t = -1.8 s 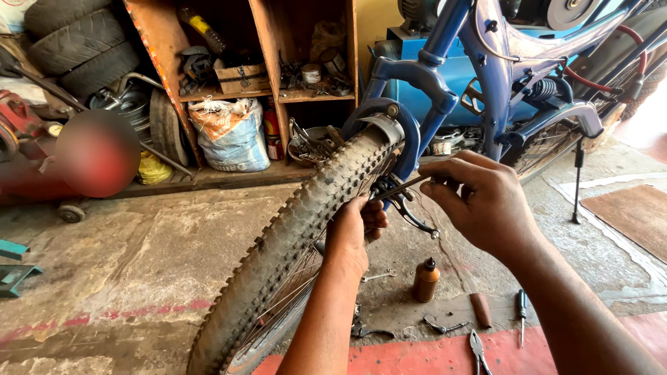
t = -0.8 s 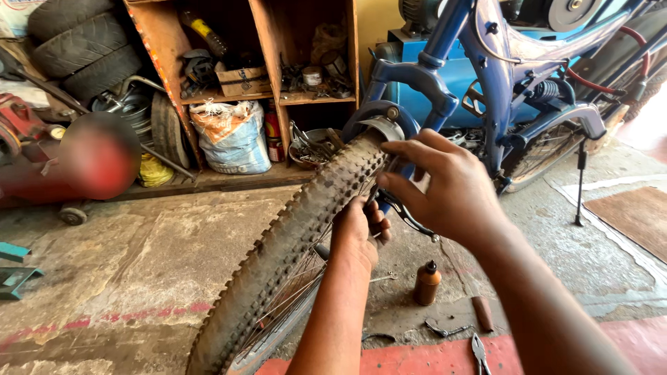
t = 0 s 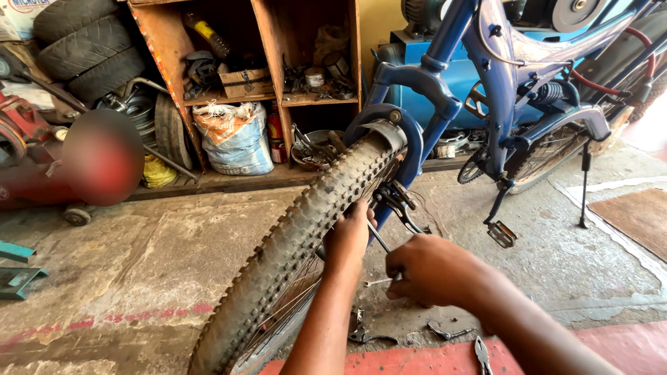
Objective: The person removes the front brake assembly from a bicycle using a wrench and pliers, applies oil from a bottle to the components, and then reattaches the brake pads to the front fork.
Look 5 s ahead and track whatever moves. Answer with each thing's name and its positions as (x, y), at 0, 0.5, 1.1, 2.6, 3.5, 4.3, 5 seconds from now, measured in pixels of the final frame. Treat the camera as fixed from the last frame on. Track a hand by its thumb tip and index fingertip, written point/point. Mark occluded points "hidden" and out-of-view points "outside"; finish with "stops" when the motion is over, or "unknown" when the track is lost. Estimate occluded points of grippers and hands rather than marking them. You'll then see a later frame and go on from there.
long metal Allen key: (384, 245) (410, 193) (386, 182) (407, 191) (391, 180) (407, 193) (379, 252)
left hand: (365, 203)/(375, 223) (369, 199)/(377, 212) (364, 197)/(377, 213) (362, 203)/(375, 209) (364, 204)/(383, 205) (370, 199)/(380, 210) (365, 203)/(365, 216)
right hand: (392, 292)/(396, 277) (424, 199)/(424, 184) (391, 172)/(394, 158) (436, 186)/(427, 175) (409, 170)/(399, 159) (426, 208)/(418, 194) (386, 287)/(382, 282)

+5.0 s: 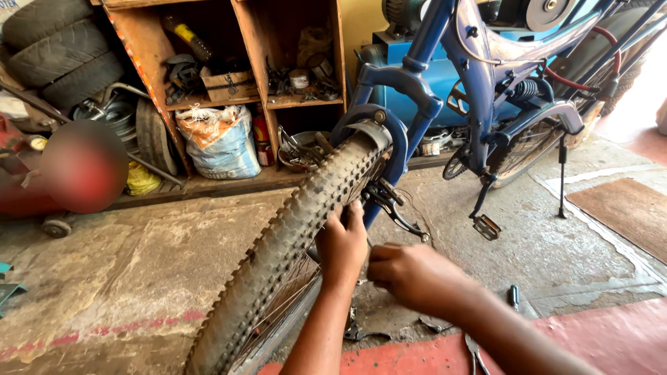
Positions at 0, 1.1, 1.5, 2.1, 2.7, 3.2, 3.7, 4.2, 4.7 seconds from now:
long metal Allen key: (370, 248) (391, 188) (390, 186) (411, 203) (428, 208) (528, 260) (475, 273) (490, 268) (472, 272)
black brake arm with pad: (394, 214) (396, 212) (395, 212) (394, 211) (402, 213) (406, 187) (405, 188) (400, 180) (395, 176)
left hand: (356, 200)/(356, 213) (359, 196)/(367, 209) (359, 195)/(365, 207) (358, 198)/(366, 210) (409, 223)/(382, 179) (409, 195)/(387, 184) (399, 191)/(380, 182) (387, 189)/(376, 183) (385, 185)/(372, 180)
right hand: (378, 283)/(374, 278) (414, 183)/(405, 174) (405, 189)/(398, 176) (440, 222)/(419, 217) (462, 206)/(452, 201) (496, 183)/(489, 180) (427, 214)/(417, 219) (424, 218)/(418, 213) (411, 215)/(412, 219)

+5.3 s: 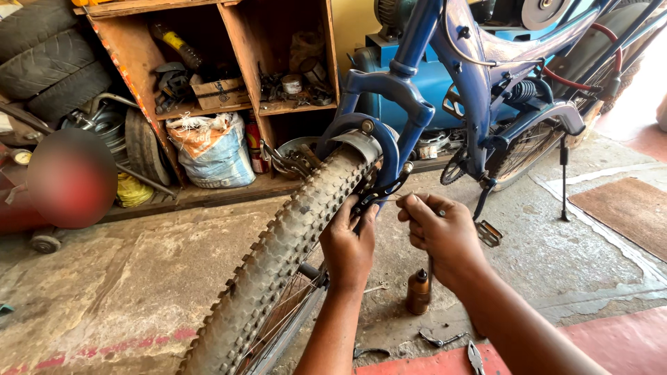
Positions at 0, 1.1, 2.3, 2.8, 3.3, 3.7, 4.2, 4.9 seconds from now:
long metal Allen key: (430, 271) (421, 266) (462, 242) (435, 262) (432, 263) (416, 257) (413, 265) (430, 258)
black brake arm with pad: (381, 193) (387, 196) (393, 200) (393, 197) (400, 194) (385, 185) (391, 192) (392, 194)
left hand: (371, 208)/(362, 198) (377, 204)/(369, 201) (385, 205)/(373, 194) (370, 185)/(371, 194) (374, 186)/(375, 191) (360, 181)/(367, 183) (365, 182)/(376, 187) (371, 182)/(373, 185)
right hand: (411, 200)/(402, 206) (402, 203)/(401, 198) (419, 204)/(413, 179) (403, 194)/(407, 191) (404, 197)/(414, 169) (390, 195)/(391, 187) (388, 200)/(394, 191) (395, 203)/(409, 182)

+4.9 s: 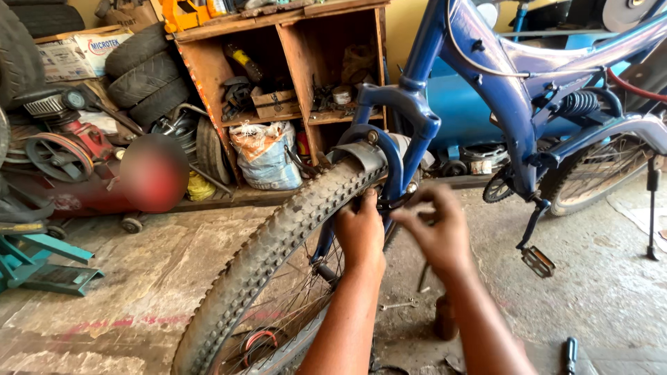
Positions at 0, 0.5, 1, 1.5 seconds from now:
long metal Allen key: (423, 273) (418, 254) (409, 252) (408, 253)
black brake arm with pad: (392, 204) (382, 193) (376, 190) (374, 189)
left hand: (371, 190)/(377, 193) (361, 196)/(371, 191) (358, 193)/(368, 189) (369, 198)/(372, 192)
right hand: (392, 213)/(410, 194) (390, 189)/(405, 160) (382, 184)/(405, 168) (381, 186)/(404, 165)

